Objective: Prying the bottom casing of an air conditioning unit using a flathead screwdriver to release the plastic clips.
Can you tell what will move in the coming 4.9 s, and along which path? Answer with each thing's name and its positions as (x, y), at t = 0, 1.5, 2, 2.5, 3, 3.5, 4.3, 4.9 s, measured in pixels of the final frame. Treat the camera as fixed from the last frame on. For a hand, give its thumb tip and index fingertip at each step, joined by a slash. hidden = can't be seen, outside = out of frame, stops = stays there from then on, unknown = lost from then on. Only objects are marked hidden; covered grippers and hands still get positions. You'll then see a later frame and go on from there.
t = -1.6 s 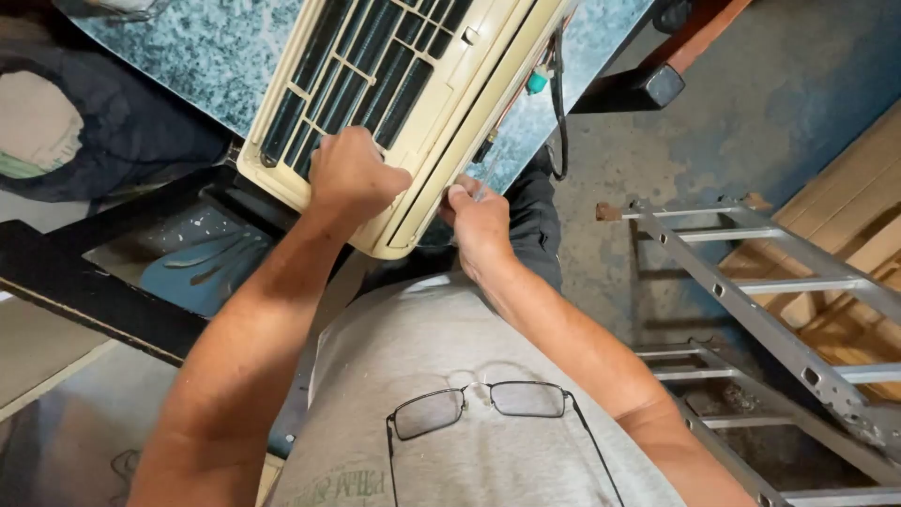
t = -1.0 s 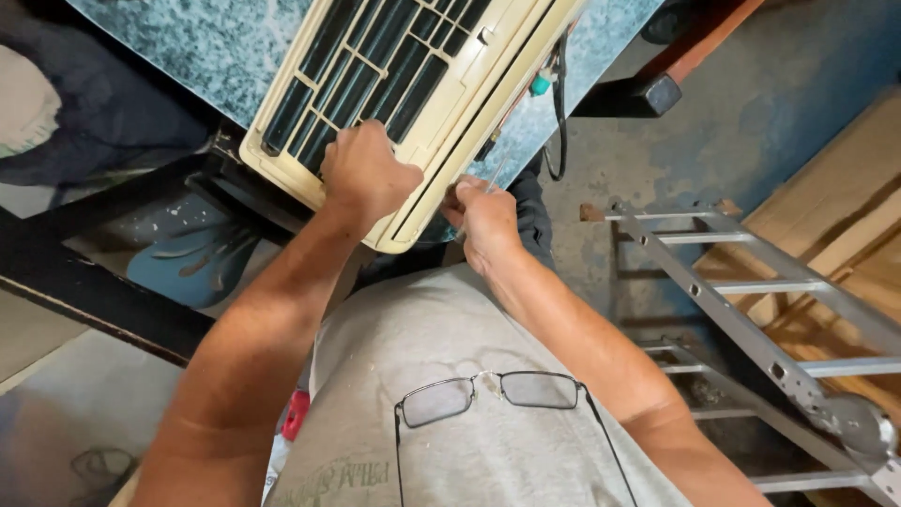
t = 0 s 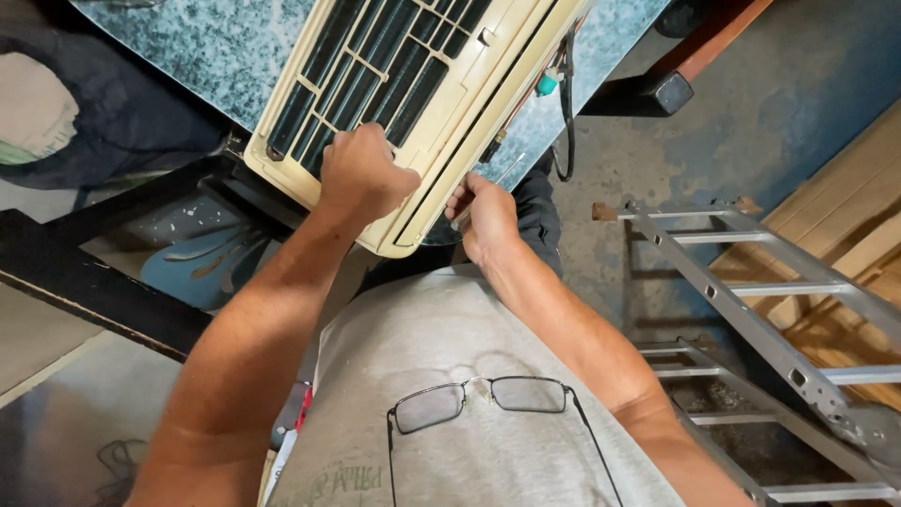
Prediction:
cream air conditioner unit: (434, 85) (442, 31) (416, 24) outside outside (290, 7) (229, 121) (239, 120)
small flathead screwdriver: hidden (457, 211) (429, 195) (422, 184) (322, 143) (175, 83) (295, 174) (286, 187)
left hand: (399, 178)/(384, 169) (370, 187)/(365, 168) (302, 186)/(325, 197) (319, 174)/(327, 190) (342, 185)/(346, 198) (320, 200)/(337, 203) (289, 229)/(307, 222) (304, 221)/(315, 217)
right hand: (471, 178)/(459, 183) (469, 156)/(452, 174) (440, 138)/(422, 156) (435, 127)/(419, 146) (443, 150)/(433, 167) (184, 100)/(163, 85) (285, 170)/(290, 152) (282, 186)/(283, 156)

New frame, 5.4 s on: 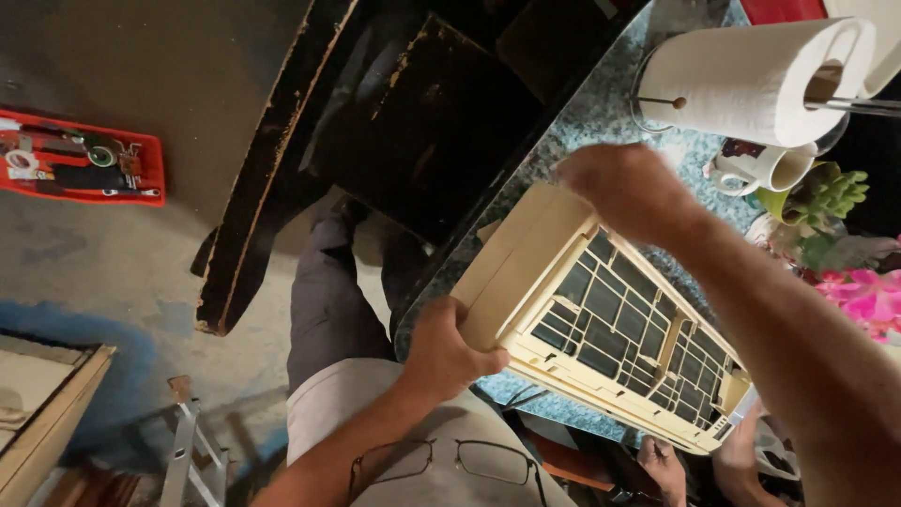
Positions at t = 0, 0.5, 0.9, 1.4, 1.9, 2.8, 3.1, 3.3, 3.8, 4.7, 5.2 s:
cream air conditioner unit: (612, 327) (628, 328) (639, 340) (671, 361) (702, 391) (692, 470) (671, 492) outside outside outside outside
small flathead screwdriver: (566, 242) (628, 227) (626, 238) (654, 253) (720, 300) (654, 389) (618, 417) (620, 447) outside outside (550, 483)
left hand: (509, 362)/(470, 316) (526, 352)/(479, 311) (530, 373)/(483, 307) (511, 399)/(476, 306) (516, 410)/(493, 294) (485, 409)/(505, 326) (536, 443)/(581, 385) (553, 447)/(549, 412) (557, 436)/(540, 415) (555, 433)/(538, 415) (558, 440)/(526, 408)
right hand: (563, 170)/(559, 178) (618, 233)/(617, 235) (618, 237)/(613, 253) (643, 265)/(653, 284) (704, 312)/(710, 334) (642, 394)/(661, 397) (609, 420)/(636, 420) (610, 440)/(632, 445) outside outside (568, 498)/(553, 504)

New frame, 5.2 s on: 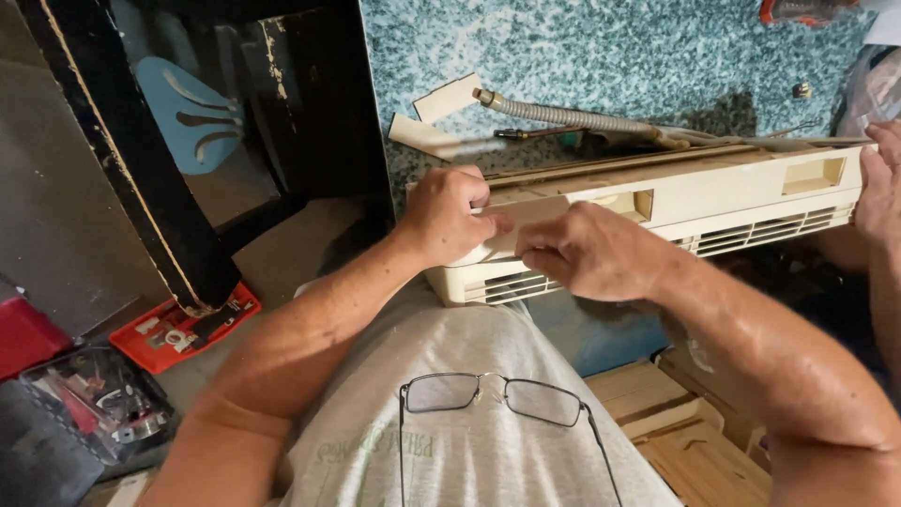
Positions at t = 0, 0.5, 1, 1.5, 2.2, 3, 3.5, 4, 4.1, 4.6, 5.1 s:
cream air conditioner unit: (669, 208) (666, 201) (665, 194) (668, 188) (674, 187) (691, 188) (666, 161) (652, 149) (651, 147) (653, 157) (662, 156)
small flathead screwdriver: (510, 256) (495, 246) (495, 242) (495, 236) (496, 233) (654, 244) (635, 209) (627, 206) (626, 206) (597, 212) (677, 194)
left hand: (512, 224)/(466, 219) (519, 223)/(471, 220) (516, 223)/(477, 218) (508, 218)/(477, 217) (507, 213)/(478, 215) (515, 217)/(478, 220) (524, 215)/(483, 219) (526, 211)/(483, 214) (525, 207)/(483, 213) stops
right hand: (530, 256)/(529, 272) (513, 241)/(523, 267) (517, 239)/(535, 267) (512, 226)/(527, 250) (515, 230)/(522, 244) (660, 243)/(647, 251) (645, 207)/(630, 212) (635, 208)/(624, 211) (633, 208)/(636, 219) (603, 203)/(620, 213) (685, 185)/(689, 198)

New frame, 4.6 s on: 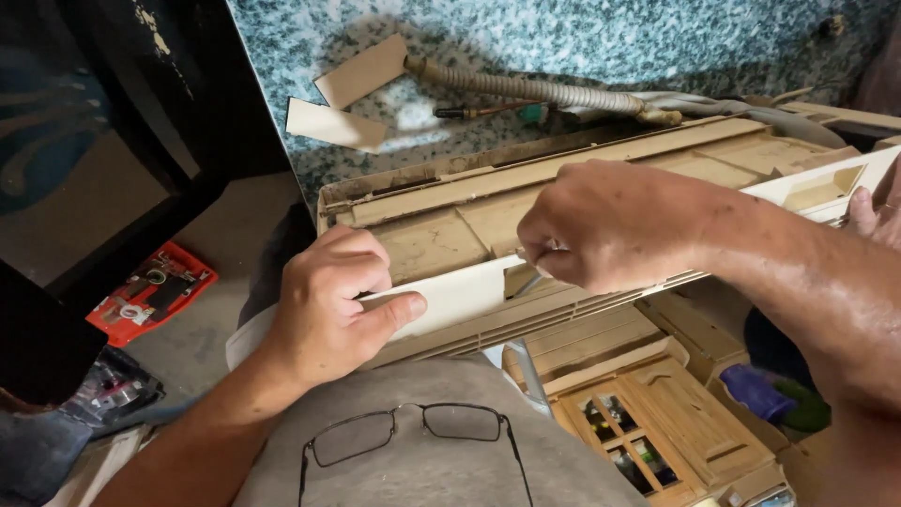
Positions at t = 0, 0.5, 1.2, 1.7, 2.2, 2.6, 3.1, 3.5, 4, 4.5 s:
cream air conditioner unit: (605, 232) (619, 228) (621, 233) (628, 228) (654, 240) (674, 240) (667, 255) (660, 260) (663, 253) (663, 268)
small flathead screwdriver: (535, 279) (641, 253) (620, 253) (681, 186) (742, 261) (721, 254) (597, 354) (555, 358) (563, 352) (595, 365)
left hand: (426, 294)/(372, 305) (427, 290)/(369, 301) (430, 294)/(376, 303) (424, 314)/(399, 288) (425, 322)/(444, 269) (539, 290)/(523, 238) (555, 230)/(525, 206) (558, 215)/(520, 187) (563, 208)/(516, 188) (578, 210)/(529, 191)
right hand: (544, 267)/(564, 281) (652, 244)/(657, 257) (645, 230)/(660, 259) (693, 214)/(676, 192) (724, 260)/(717, 256) (712, 241)/(711, 236) (617, 323)/(614, 289) (570, 327)/(581, 300) (582, 328)/(580, 301) (612, 344)/(606, 316)

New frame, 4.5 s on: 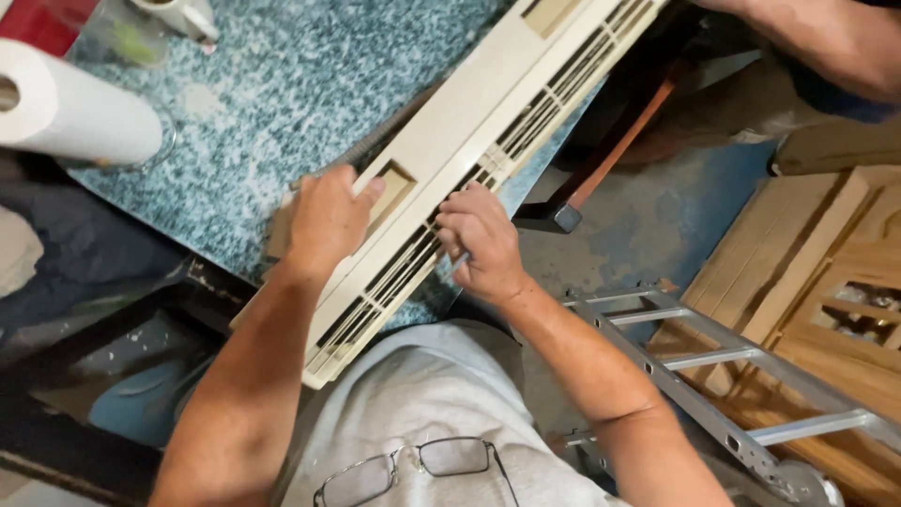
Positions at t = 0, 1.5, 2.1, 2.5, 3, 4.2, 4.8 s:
cream air conditioner unit: (465, 155) (478, 136) (448, 116) (428, 105) (401, 159) (460, 147) (435, 130)
small flathead screwdriver: (459, 259) (584, 66) (520, 6) (500, 15) (588, 99) (581, 121) (471, 157)
left hand: (379, 178)/(354, 195) (351, 174)/(333, 199) (335, 123)/(304, 156) (321, 122)/(319, 151) (300, 131)/(301, 178) (352, 146)/(329, 175) unknown
right hand: (440, 235)/(435, 221) (554, 66)/(548, 86) (492, 5)/(484, 18) (473, 16)/(472, 31) (566, 94)/(560, 100) (543, 140)/(551, 124) (460, 193)/(457, 185)

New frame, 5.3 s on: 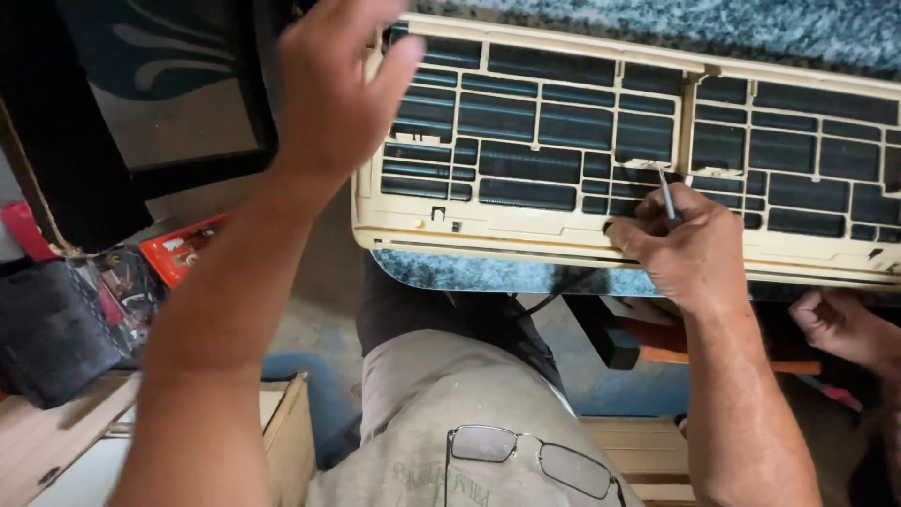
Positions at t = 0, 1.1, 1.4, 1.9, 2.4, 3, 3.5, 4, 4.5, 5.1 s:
cream air conditioner unit: (655, 155) (642, 168) (643, 163) (638, 165) (628, 164) (631, 158) (634, 151) (632, 151) (634, 157) (648, 172)
small flathead screwdriver: (667, 197) (667, 192) (663, 191) (672, 195) (626, 251) (614, 240) (619, 235) (643, 250) (661, 252) (520, 289)
left hand: (383, 55)/(380, 36) (417, 194)/(406, 207) (420, 196)/(413, 201) (422, 194)/(409, 204) (424, 215)/(426, 205) (420, 226)/(418, 213) (423, 232)/(419, 217) (422, 201)/(420, 205) (410, 192)/(410, 211) (377, 260)/(359, 220)
right hand: (614, 231)/(639, 231) (607, 225)/(629, 231) (606, 223)/(631, 228) (610, 223)/(634, 228) (602, 236)/(608, 248) (581, 262)/(614, 216) (580, 257)/(611, 220) (600, 234)/(608, 224) (615, 230)/(624, 221) (494, 281)/(485, 277)

